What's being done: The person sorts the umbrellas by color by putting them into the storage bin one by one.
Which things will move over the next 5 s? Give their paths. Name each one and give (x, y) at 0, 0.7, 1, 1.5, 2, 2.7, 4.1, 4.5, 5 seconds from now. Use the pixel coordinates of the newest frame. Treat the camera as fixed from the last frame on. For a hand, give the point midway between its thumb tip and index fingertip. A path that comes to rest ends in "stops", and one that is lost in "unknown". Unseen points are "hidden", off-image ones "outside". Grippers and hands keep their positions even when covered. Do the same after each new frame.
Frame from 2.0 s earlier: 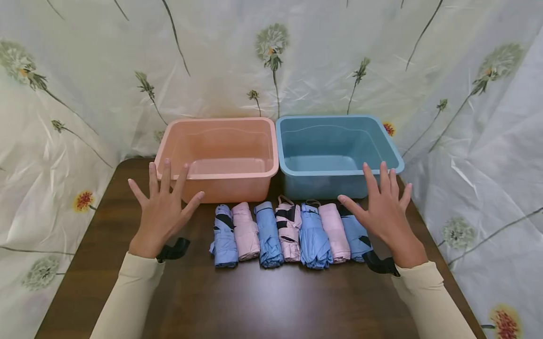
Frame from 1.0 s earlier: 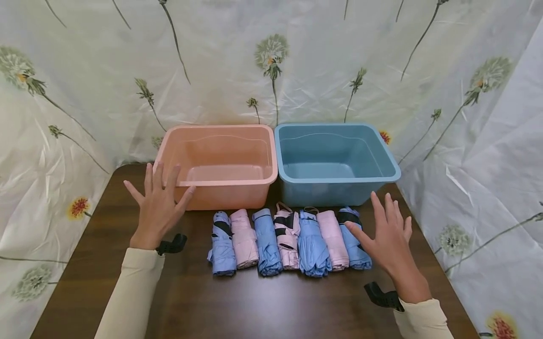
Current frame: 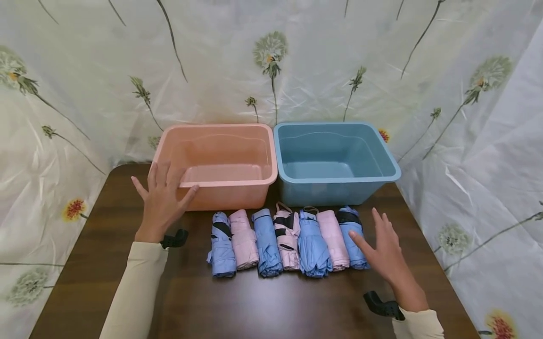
blue folded umbrella with black band: (354, 238) (354, 238) (354, 238) (354, 238) (353, 237) (351, 236) (365, 235) (369, 233) (375, 227)
left hand: (203, 177) (205, 186) (202, 188) stops

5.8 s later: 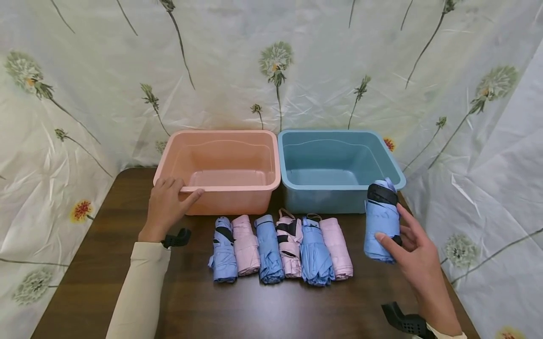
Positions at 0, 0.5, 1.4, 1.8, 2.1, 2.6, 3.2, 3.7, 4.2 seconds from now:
blue folded umbrella with black band: (382, 221) (377, 206) (364, 178) (358, 165) (353, 157) (341, 149) (325, 145) (318, 150) (315, 155)
right hand: (395, 217) (390, 202) (377, 173) (371, 160) (365, 152) (355, 143) (338, 140) (329, 146) (327, 150)

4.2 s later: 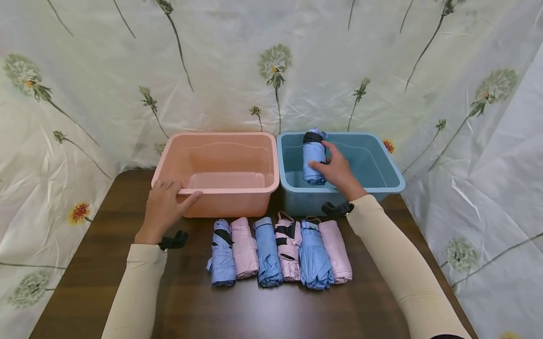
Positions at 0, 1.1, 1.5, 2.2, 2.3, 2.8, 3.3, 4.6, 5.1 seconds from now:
blue folded umbrella with black band: (314, 157) (310, 168) (307, 171) (306, 179) stops
right hand: (326, 152) (321, 164) (320, 164) (316, 165) (316, 165) (316, 162) (318, 154) (328, 159) (337, 166)

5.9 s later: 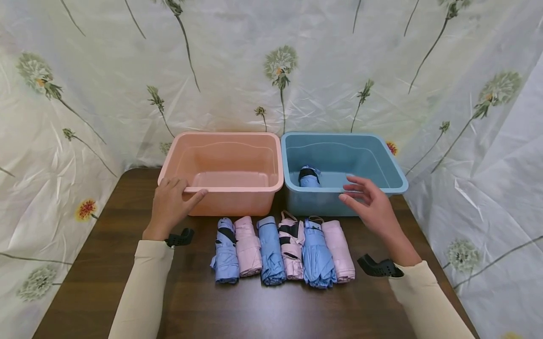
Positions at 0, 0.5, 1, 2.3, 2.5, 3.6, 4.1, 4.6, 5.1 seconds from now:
right hand: (352, 187) (355, 203) (356, 216) (351, 234) (350, 235) (346, 236) (346, 235) (352, 233) (357, 226)

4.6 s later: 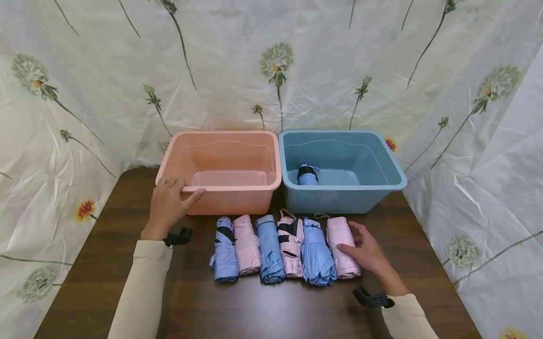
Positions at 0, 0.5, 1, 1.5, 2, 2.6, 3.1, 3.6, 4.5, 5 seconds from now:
pink folded umbrella: (343, 248) (346, 242) (341, 239) (338, 233) (332, 218) (310, 195) (290, 174) (277, 163) (246, 154) (228, 154)
right hand: (351, 231) (355, 223) (350, 221) (348, 214) (343, 199) (322, 177) (303, 157) (292, 147) (263, 140) (247, 139)

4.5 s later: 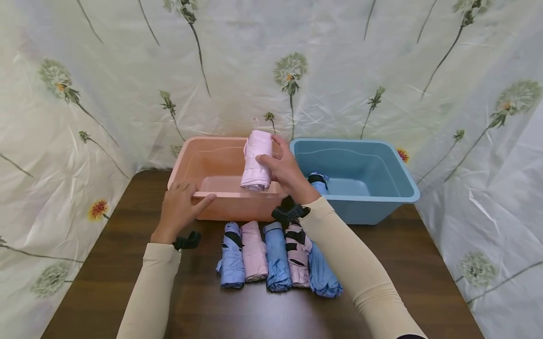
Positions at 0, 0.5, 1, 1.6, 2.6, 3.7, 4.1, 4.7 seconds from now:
pink folded umbrella: (257, 160) (240, 159) (238, 165) (238, 171) (239, 176) (227, 183) stops
right hand: (274, 146) (259, 146) (256, 152) (251, 166) (251, 170) (249, 163) (250, 161) (259, 156)

